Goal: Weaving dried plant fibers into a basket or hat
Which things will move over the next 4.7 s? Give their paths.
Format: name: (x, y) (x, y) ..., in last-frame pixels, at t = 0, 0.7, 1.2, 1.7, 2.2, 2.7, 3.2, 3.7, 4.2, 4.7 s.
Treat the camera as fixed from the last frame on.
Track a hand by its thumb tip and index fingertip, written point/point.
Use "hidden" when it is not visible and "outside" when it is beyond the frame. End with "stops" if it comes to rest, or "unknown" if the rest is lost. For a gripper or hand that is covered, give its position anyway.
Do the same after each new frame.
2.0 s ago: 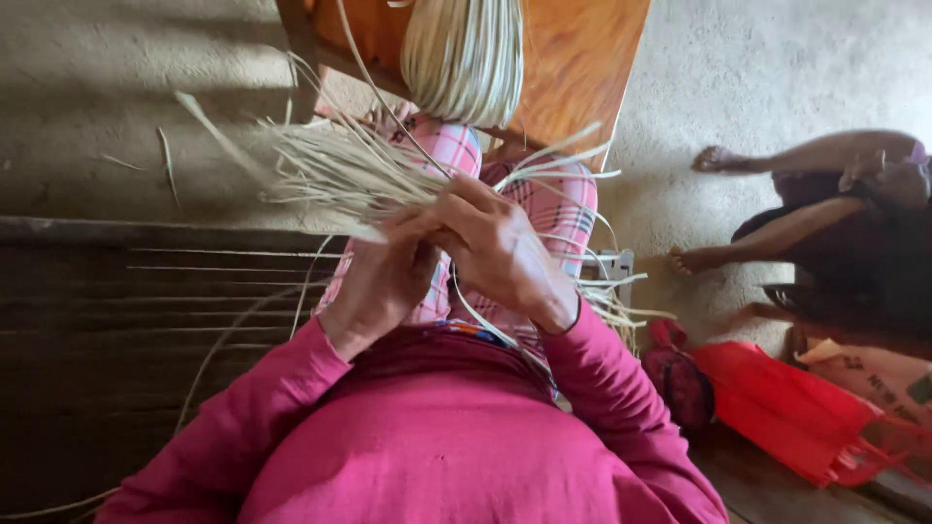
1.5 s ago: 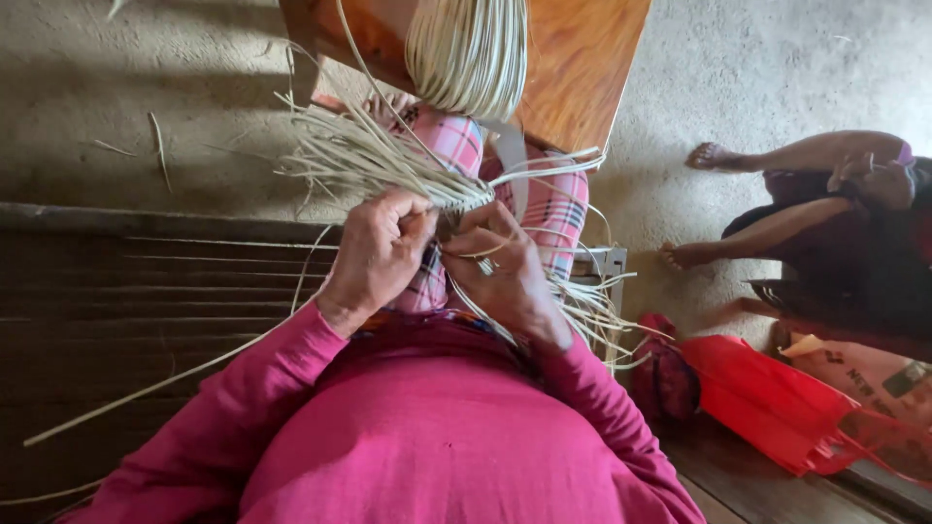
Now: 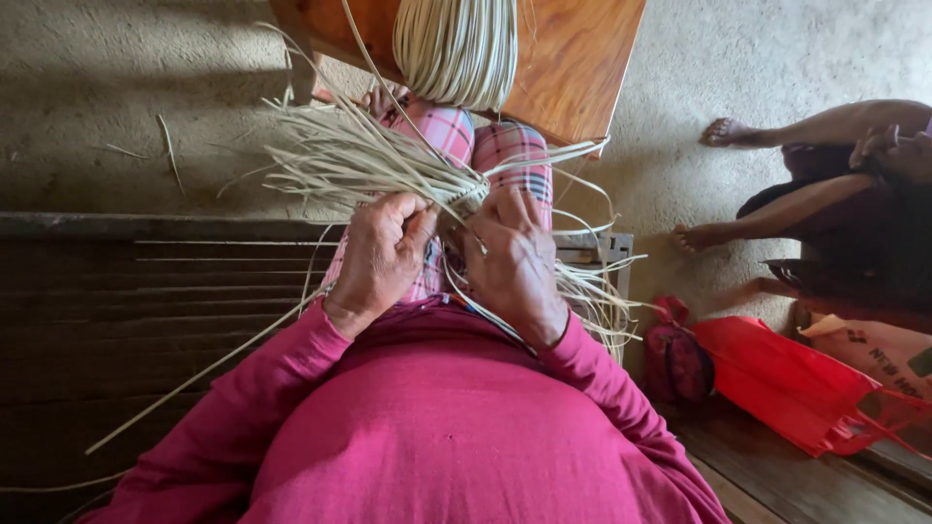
left hand: (430, 209)/(430, 223) (437, 226)/(434, 229) (435, 215)/(427, 232) (427, 205)/(423, 229) (439, 202)/(424, 228) (429, 199)/(419, 223) (425, 202)/(418, 219) (428, 216)/(428, 223) (434, 219)/(442, 200) (433, 204)/(415, 213)
right hand: (467, 238)/(468, 236) (428, 216)/(441, 223) (459, 203)/(444, 168) (434, 233)/(444, 230) (451, 229)/(455, 221) (436, 234)/(437, 231) (448, 233)/(446, 227) (436, 218)/(454, 224) (427, 211)/(425, 193) (438, 246)/(443, 240)

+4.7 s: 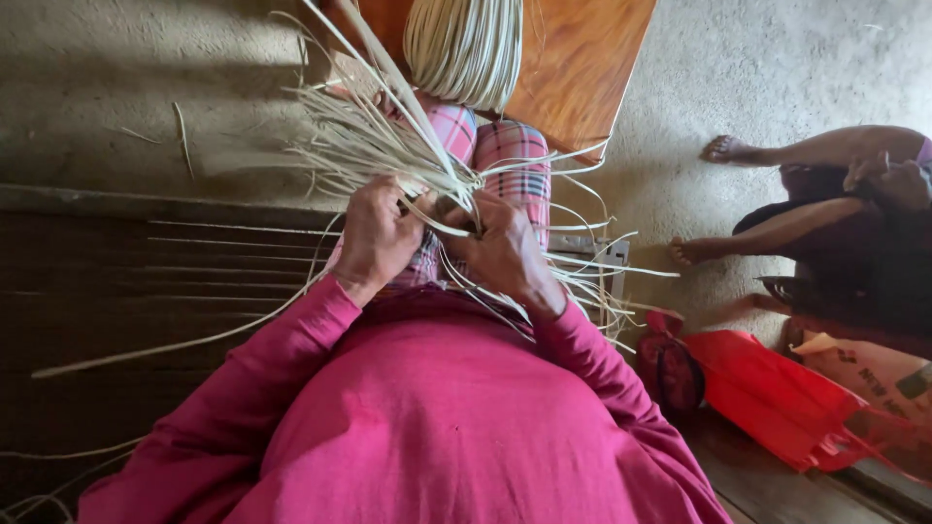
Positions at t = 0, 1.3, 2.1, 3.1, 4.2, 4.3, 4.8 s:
left hand: (437, 194)/(420, 202) (438, 198)/(440, 202) (432, 199)/(428, 210) (437, 192)/(439, 194) (453, 201)/(451, 197) (450, 201)/(447, 196) (446, 204)/(434, 214)
right hand: (440, 234)/(445, 228) (438, 195)/(439, 172) (436, 229)/(449, 225) (454, 225)/(472, 227) (450, 215)/(461, 208) (434, 221)/(446, 213) (446, 210)/(460, 211)

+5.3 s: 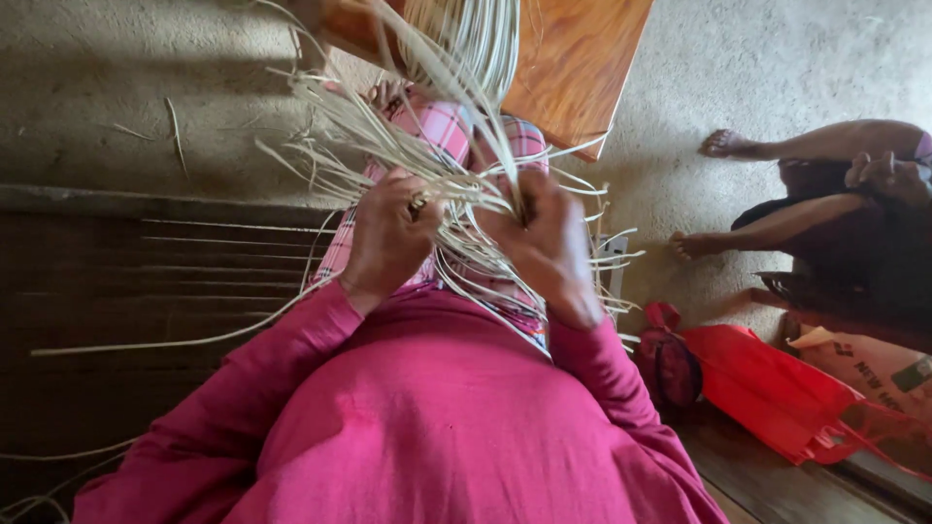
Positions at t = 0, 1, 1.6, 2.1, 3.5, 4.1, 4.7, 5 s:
left hand: (432, 204)/(428, 207) (448, 202)/(435, 200) (441, 193)/(435, 196) (461, 198)/(450, 203) (442, 198)/(450, 189) (428, 194)/(425, 207) (434, 194)/(430, 205) (432, 195)/(435, 201)
right hand: (470, 225)/(496, 216) (473, 223)/(461, 218) (450, 216)/(452, 224) (429, 207)/(453, 204) (445, 181)/(453, 179) (443, 219)/(450, 219) (448, 216)/(465, 211) (455, 226)/(468, 225)

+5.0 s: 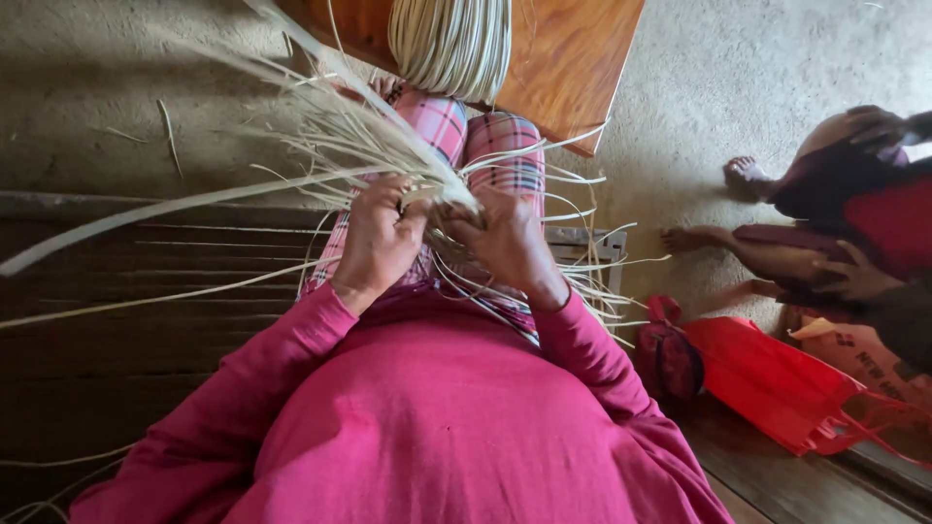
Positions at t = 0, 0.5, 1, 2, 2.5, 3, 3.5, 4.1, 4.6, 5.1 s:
left hand: (427, 193)/(430, 199) (441, 216)/(436, 190) (432, 192)/(421, 197) (437, 200)/(435, 203) (442, 202)/(444, 214) (449, 201)/(445, 190) (442, 201)/(447, 193) (443, 201)/(450, 192) (443, 197)/(432, 212) (443, 199)/(446, 196)
right hand: (452, 224)/(465, 222) (416, 218)/(425, 197) (429, 195)/(441, 183) (457, 221)/(471, 222) (461, 224)/(463, 209) (462, 209)/(467, 203) (445, 203)/(442, 169) (445, 195)/(439, 175) (440, 243)/(446, 232) (452, 231)/(467, 225)

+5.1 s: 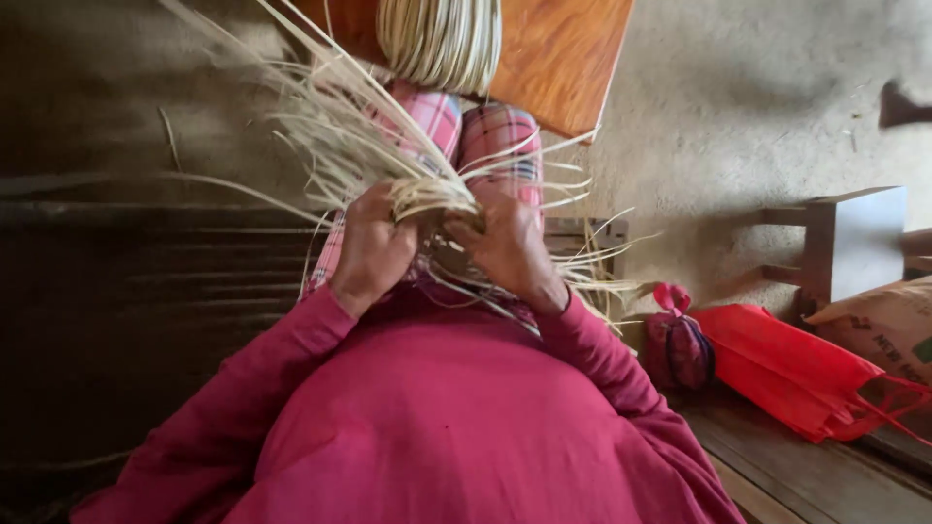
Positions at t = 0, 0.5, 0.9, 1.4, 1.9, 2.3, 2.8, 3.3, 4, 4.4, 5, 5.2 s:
left hand: (437, 193)/(440, 190) (430, 209)/(432, 198) (439, 207)/(435, 186) (429, 213)/(431, 220) (441, 209)/(434, 222) (436, 204)/(436, 211) (442, 202)/(441, 196) (446, 200)/(450, 192) (421, 208)/(422, 214) (404, 206)/(407, 219) (439, 190)/(445, 212) (440, 201)/(438, 217)
right hand: (448, 226)/(463, 219) (450, 237)/(457, 228) (433, 212)/(454, 200) (435, 221)/(455, 205) (448, 222)/(468, 225) (442, 226)/(463, 232) (426, 204)/(453, 221) (429, 189)/(446, 175) (421, 228)/(430, 233) (423, 231)/(428, 220) (440, 206)/(447, 219) (435, 200)/(446, 216)

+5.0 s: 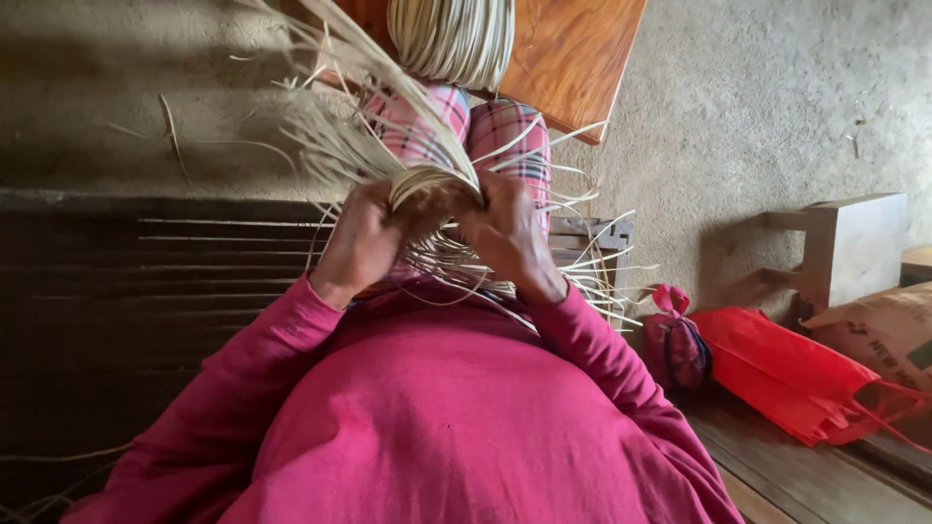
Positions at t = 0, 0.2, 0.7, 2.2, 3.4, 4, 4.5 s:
partly woven straw piece with loose strands: (434, 218) (436, 217) (442, 215) (444, 210) (444, 207) (423, 197) (415, 201)
left hand: (449, 190)/(453, 212) (449, 202)/(446, 218) (443, 200)/(447, 210) (433, 188)/(427, 183) (424, 187)/(419, 175) (400, 135)/(392, 138) outside/(14, 20)
right hand: (448, 207)/(454, 219) (443, 200)/(455, 217) (457, 194)/(464, 199) (434, 226)/(468, 117) (605, 228)/(614, 237) (463, 263)/(443, 209) (445, 259)/(438, 210)

